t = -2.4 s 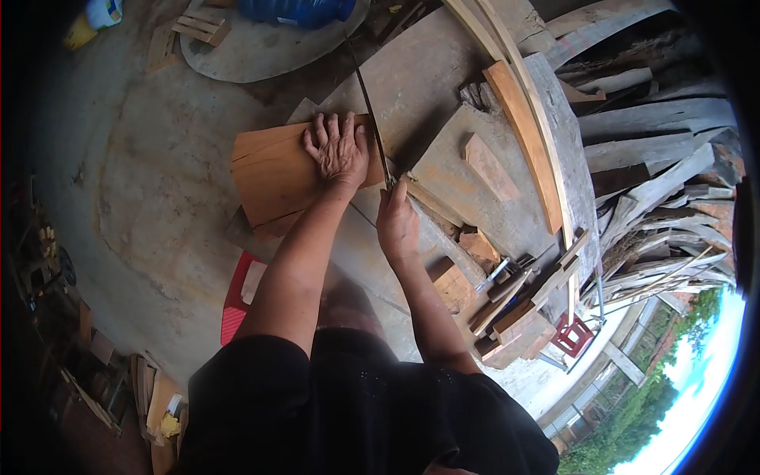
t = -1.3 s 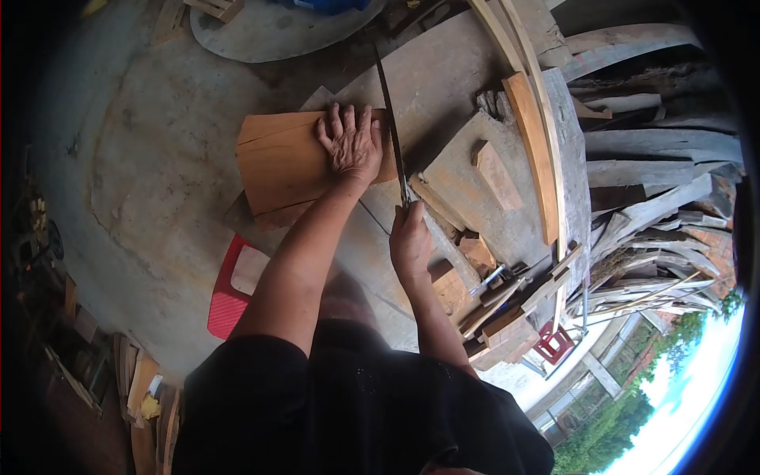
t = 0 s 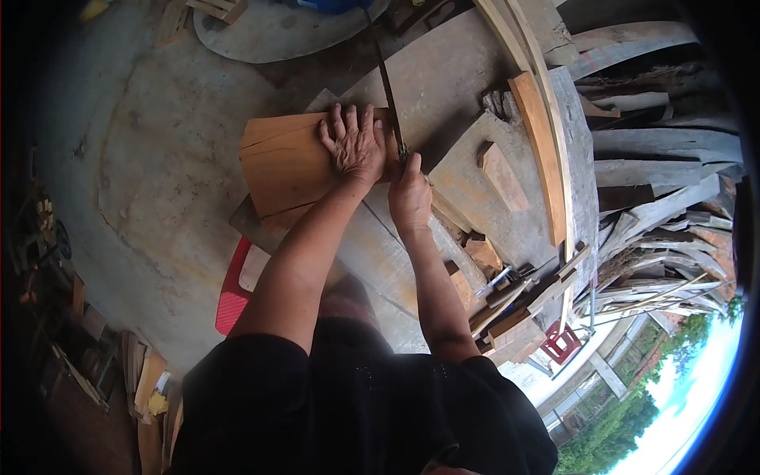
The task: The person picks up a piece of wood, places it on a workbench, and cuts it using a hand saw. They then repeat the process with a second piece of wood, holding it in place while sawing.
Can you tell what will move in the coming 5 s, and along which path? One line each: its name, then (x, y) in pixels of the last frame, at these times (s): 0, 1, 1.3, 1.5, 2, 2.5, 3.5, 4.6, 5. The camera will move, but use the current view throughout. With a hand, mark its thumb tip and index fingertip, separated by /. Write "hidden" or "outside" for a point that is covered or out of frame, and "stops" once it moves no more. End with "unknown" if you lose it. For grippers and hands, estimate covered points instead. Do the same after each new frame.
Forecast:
wide orange-brown wooden board: (311, 160) (311, 166) (311, 168) (310, 168) (305, 156) (311, 153) (324, 221) (323, 236) (322, 251)
long hand saw: (391, 104) (406, 190) (402, 149) (403, 162) (401, 138) (452, 140) (463, 221) (420, 279) (414, 272)
left hand: (377, 124)/(367, 107) (377, 123)/(369, 106) (377, 123)/(368, 105) (378, 123)/(369, 106) (370, 105)/(359, 87) (374, 98)/(359, 85) (359, 207)/(375, 176) (265, 240)/(265, 233) (297, 190)/(292, 183)
right hand: (398, 168)/(408, 172) (404, 245)/(414, 249) (404, 207)/(414, 210) (403, 218)/(413, 221) (409, 197)/(419, 202) (439, 205)/(448, 207) (448, 289)/(451, 292) (418, 332)/(422, 333) (401, 327)/(404, 327)

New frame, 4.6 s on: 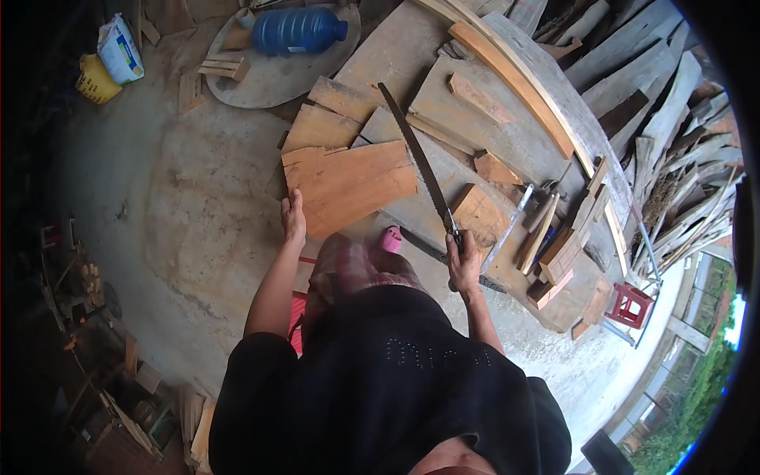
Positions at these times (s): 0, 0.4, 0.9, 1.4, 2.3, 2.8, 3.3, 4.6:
wide orange-brown wooden board: (344, 184) (342, 184) (369, 152) (368, 153) (369, 152) (369, 151) (369, 147) hidden
long hand saw: (431, 180) (425, 179) (406, 147) (404, 146) (405, 152) (405, 151) (397, 115) (398, 122)
left hand: (294, 189)/(296, 195) (311, 131)/(309, 139) (376, 111)/(367, 92) (388, 132)/(376, 108) stops
right hand: (450, 238)/(455, 243) (431, 237)/(435, 241) (405, 209)/(415, 207) (410, 203)/(419, 199) (412, 210)/(419, 211) (413, 209)/(421, 212) (406, 170)/(412, 163) (414, 177)/(413, 192)

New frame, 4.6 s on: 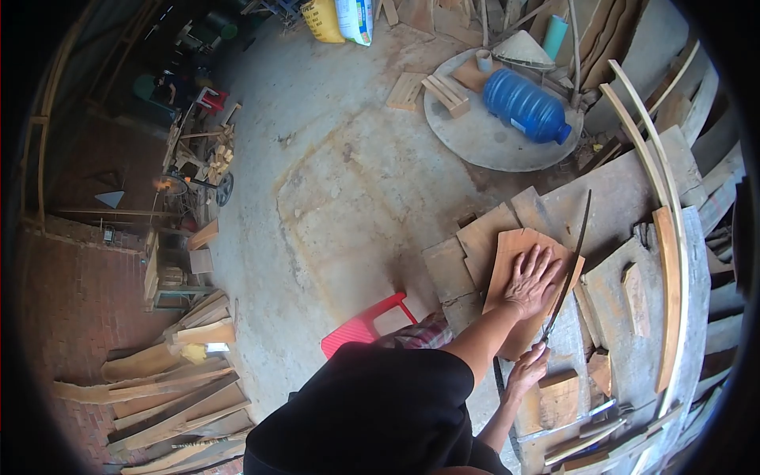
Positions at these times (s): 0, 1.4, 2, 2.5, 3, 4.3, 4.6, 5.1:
long hand saw: (566, 285) (568, 286) (562, 293) (558, 303) (545, 324) (539, 339) (565, 289) (553, 310)
right hand: (542, 344)/(532, 350) (541, 344)/(526, 350) (538, 350)/(529, 359) (533, 365)/(517, 370) (516, 384)/(504, 388) (509, 395)/(495, 401) (545, 346)/(529, 355) (527, 373)/(511, 379)

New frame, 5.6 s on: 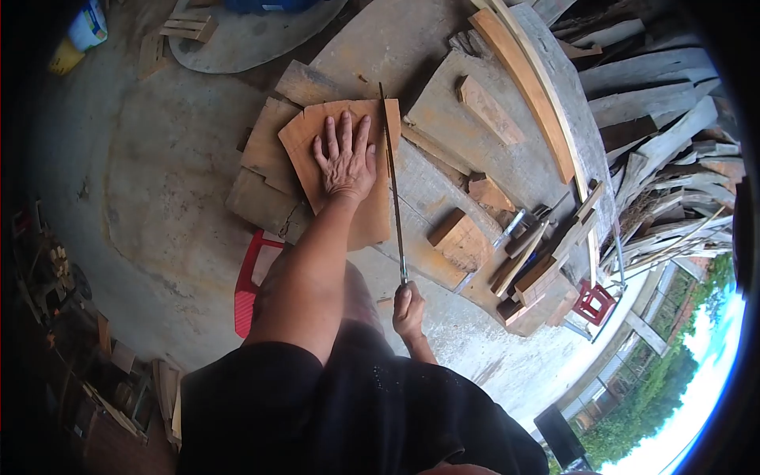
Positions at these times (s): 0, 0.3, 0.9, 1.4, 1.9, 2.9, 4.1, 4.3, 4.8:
long hand saw: (395, 204) (388, 130) (396, 202) (399, 215) (397, 202) (389, 135) (427, 313) (435, 323) (440, 279)
right hand: (408, 287)/(400, 297) (403, 201)/(395, 215) (403, 284)/(400, 291) (406, 298)/(399, 305) (404, 282)/(396, 291) (398, 214)/(396, 226) (392, 362)/(389, 355) (395, 368)/(389, 364) (402, 338)/(403, 339)

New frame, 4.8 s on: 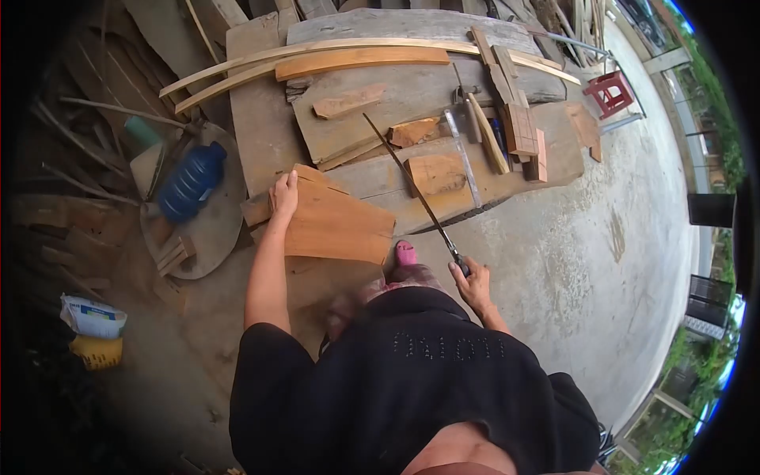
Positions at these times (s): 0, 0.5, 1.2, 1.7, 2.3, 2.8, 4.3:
wide orange-brown wooden board: (330, 222) (318, 216) stops
long hand saw: (427, 208) (338, 195) (315, 181) (342, 191) (321, 183) (306, 179) (317, 183)
left hand: (294, 172)/(291, 179) (313, 192)/(288, 188) (312, 193)/(290, 187) unknown
right hand: (450, 266)/(458, 267) (389, 229)/(393, 219) (360, 205)/(369, 200) (389, 219)/(399, 214) (372, 211)/(377, 202) (352, 200)/(362, 195) (363, 205)/(364, 196)

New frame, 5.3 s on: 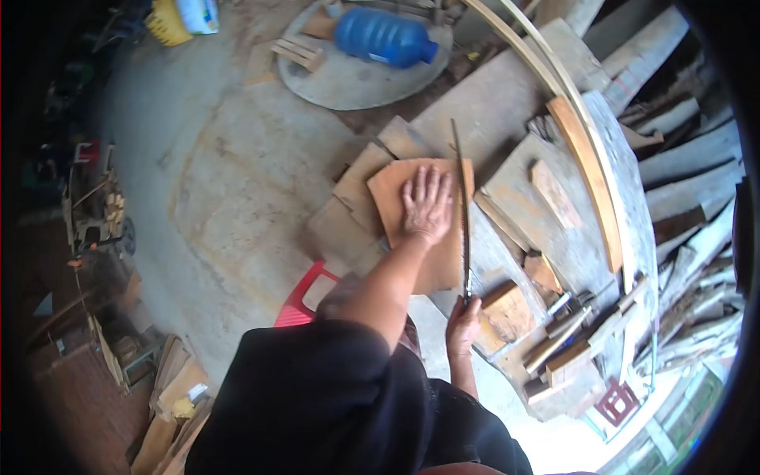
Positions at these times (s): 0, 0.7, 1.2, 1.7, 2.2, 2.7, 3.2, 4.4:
wide orange-brown wooden board: (425, 221) (423, 211) (427, 212) (430, 216) (432, 220) (430, 219) (433, 232) (432, 204)
long hand saw: (465, 232) (458, 180) (463, 197) (466, 225) (462, 263) (497, 334) (490, 338) (467, 259)
right hand: (462, 297)/(467, 300) (464, 249)/(471, 252) (464, 259)/(472, 262) (459, 295)/(464, 298) (450, 330)/(458, 331) (462, 391)/(467, 390) (457, 395)/(462, 394) (452, 321)/(458, 320)

